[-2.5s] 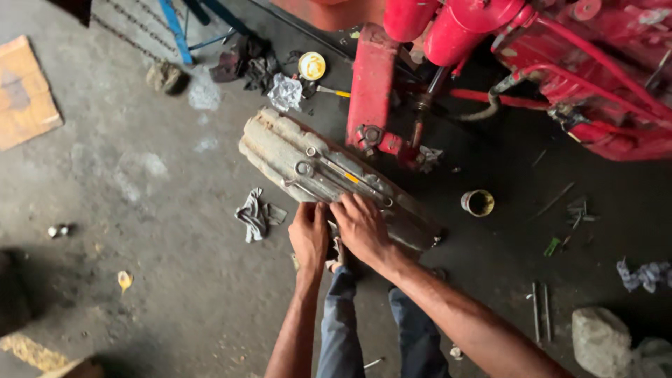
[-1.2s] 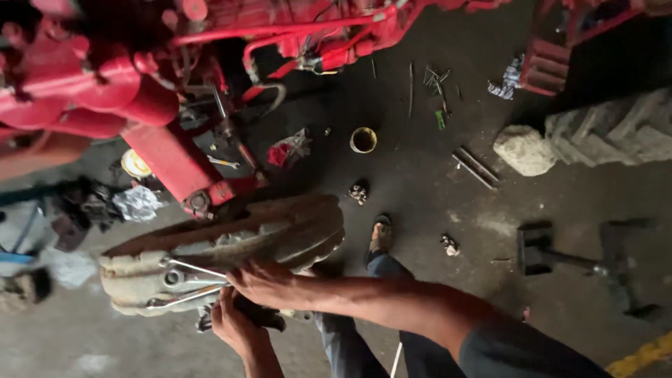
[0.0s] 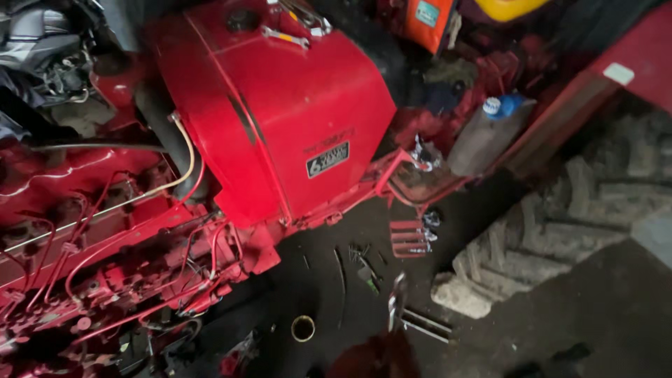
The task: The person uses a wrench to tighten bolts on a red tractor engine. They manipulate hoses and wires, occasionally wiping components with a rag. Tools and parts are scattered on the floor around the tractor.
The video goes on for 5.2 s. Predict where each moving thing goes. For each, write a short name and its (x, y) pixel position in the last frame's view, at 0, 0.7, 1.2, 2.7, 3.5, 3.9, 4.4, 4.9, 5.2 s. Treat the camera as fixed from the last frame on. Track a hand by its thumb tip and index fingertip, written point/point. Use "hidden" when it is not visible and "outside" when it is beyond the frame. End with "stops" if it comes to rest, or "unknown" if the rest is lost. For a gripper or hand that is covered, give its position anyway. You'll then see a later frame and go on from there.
bunch of small wrenches: (397, 301) (310, 5) hidden (331, 33) (335, 47) hidden hidden hidden hidden
large silver combination wrench: (302, 15) (302, 15) (302, 15) (302, 15) (302, 15) (319, 107) (340, 225) outside outside
dark rag: hidden (314, 106) (336, 73) (309, 110) (308, 114) (343, 92) (357, 294) outside outside
left hand: (382, 345)/(392, 342) (310, 80)/(295, 44) (327, 44)/(325, 5) (288, 74)/(290, 54) (283, 77)/(284, 60) (321, 65)/(319, 49) (322, 270)/(320, 261) outside outside
right hand: (375, 316)/(373, 289) (326, 18)/(319, 7) unknown

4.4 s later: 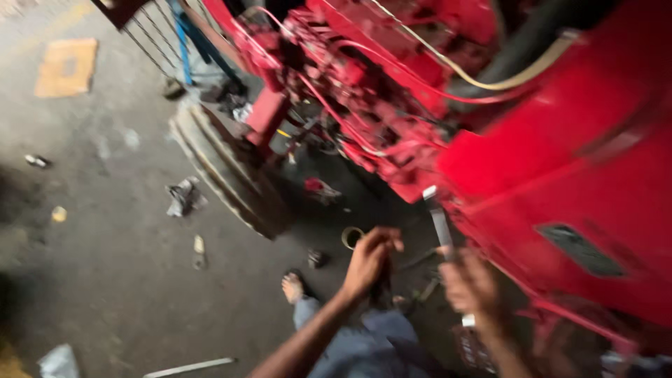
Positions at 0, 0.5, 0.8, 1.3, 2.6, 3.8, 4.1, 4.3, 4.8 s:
large silver combination wrench: (446, 250) (258, 170) (201, 134) (209, 147) hidden (245, 171) stops
dark rag: (380, 286) (251, 256) (218, 238) (227, 217) hidden hidden hidden hidden hidden
left hand: (392, 241)/(400, 236) (248, 220)/(256, 217) (212, 208)/(219, 206) (219, 196)/(226, 185) (332, 149)/(330, 144) (335, 136)/(334, 133) stops
right hand: (436, 270)/(435, 254) (266, 194)/(269, 177) (219, 158)/(216, 145) (229, 174)/(230, 171) (339, 167)/(339, 157) (337, 157)/(334, 149) (338, 161)/(338, 156) stops

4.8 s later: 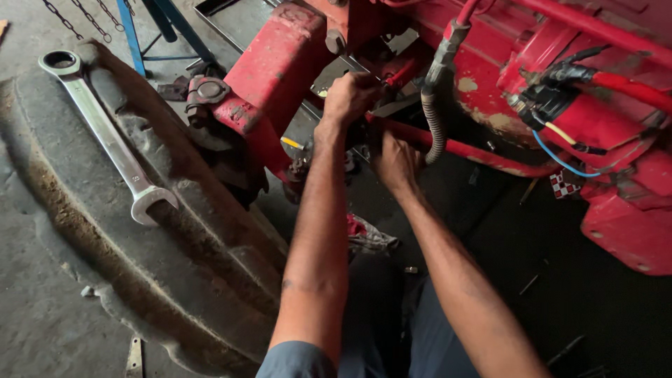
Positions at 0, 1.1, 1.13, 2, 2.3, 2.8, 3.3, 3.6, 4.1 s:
left hand: (378, 87)/(374, 83) (371, 90)/(371, 82) (368, 87)/(369, 79) (377, 95)/(369, 88) (382, 94)/(365, 95) (379, 96)/(365, 93) stops
right hand: (375, 146)/(381, 140) (376, 138)/(376, 124) (377, 139)/(378, 125) (375, 131)/(379, 123) (371, 127)/(379, 123) (379, 141)/(382, 114) (374, 128)/(377, 119) (374, 132)/(380, 118) (377, 137)/(380, 125)

